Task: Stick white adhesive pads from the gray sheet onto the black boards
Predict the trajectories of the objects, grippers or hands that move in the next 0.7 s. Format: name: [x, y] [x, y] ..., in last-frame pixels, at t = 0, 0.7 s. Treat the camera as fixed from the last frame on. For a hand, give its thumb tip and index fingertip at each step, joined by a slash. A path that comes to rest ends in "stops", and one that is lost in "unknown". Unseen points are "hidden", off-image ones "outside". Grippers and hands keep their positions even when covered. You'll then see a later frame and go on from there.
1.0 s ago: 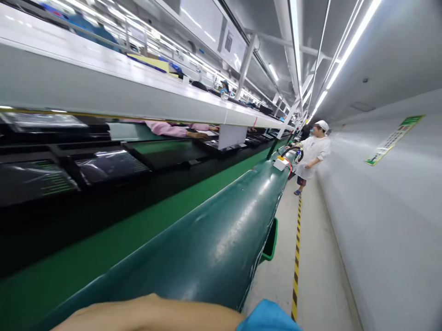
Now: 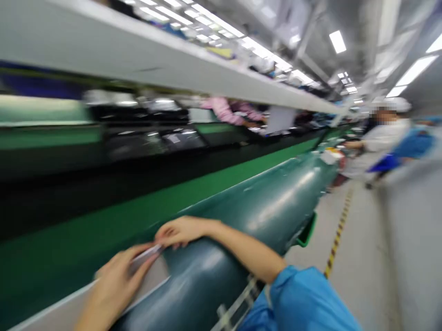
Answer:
gray adhesive pad sheet: [104, 299] outside

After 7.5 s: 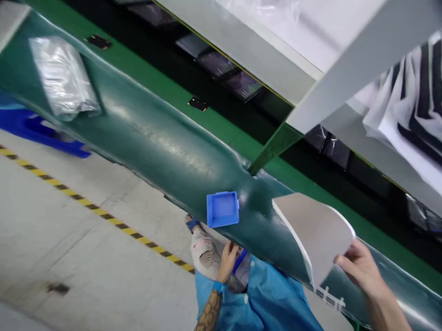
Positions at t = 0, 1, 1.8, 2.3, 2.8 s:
gray adhesive pad sheet: hidden [307, 234] [295, 226] [297, 229] [309, 226]
stack of gray sheets: [314, 234] [245, 203] [229, 207] stops
left hand: [240, 242]/[239, 244] [246, 232]/[236, 221] [273, 230]/[273, 222] [313, 241]/[321, 226] [330, 227]/[326, 224]
right hand: [329, 260]/[321, 242] [252, 225]/[254, 227] [319, 242]/[323, 233] [326, 239]/[333, 234] [354, 222]/[348, 219]

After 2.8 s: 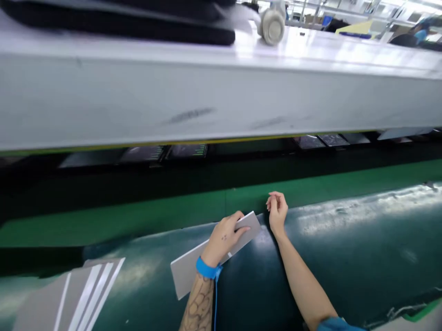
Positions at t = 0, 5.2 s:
gray adhesive pad sheet: [214, 255] [226, 251]
left hand: [249, 224]/[246, 224] [229, 237]/[230, 226]
right hand: [271, 193]/[268, 193] [231, 222]/[235, 219]

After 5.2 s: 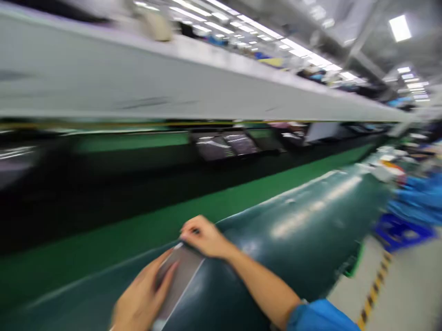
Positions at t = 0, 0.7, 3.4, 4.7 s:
gray adhesive pad sheet: [169, 285] [144, 322] hidden outside
left hand: [175, 266]/[177, 252] [183, 260]/[184, 248] unknown
right hand: [174, 244]/[182, 241] [189, 233]/[192, 232] outside [158, 252]/[156, 253]

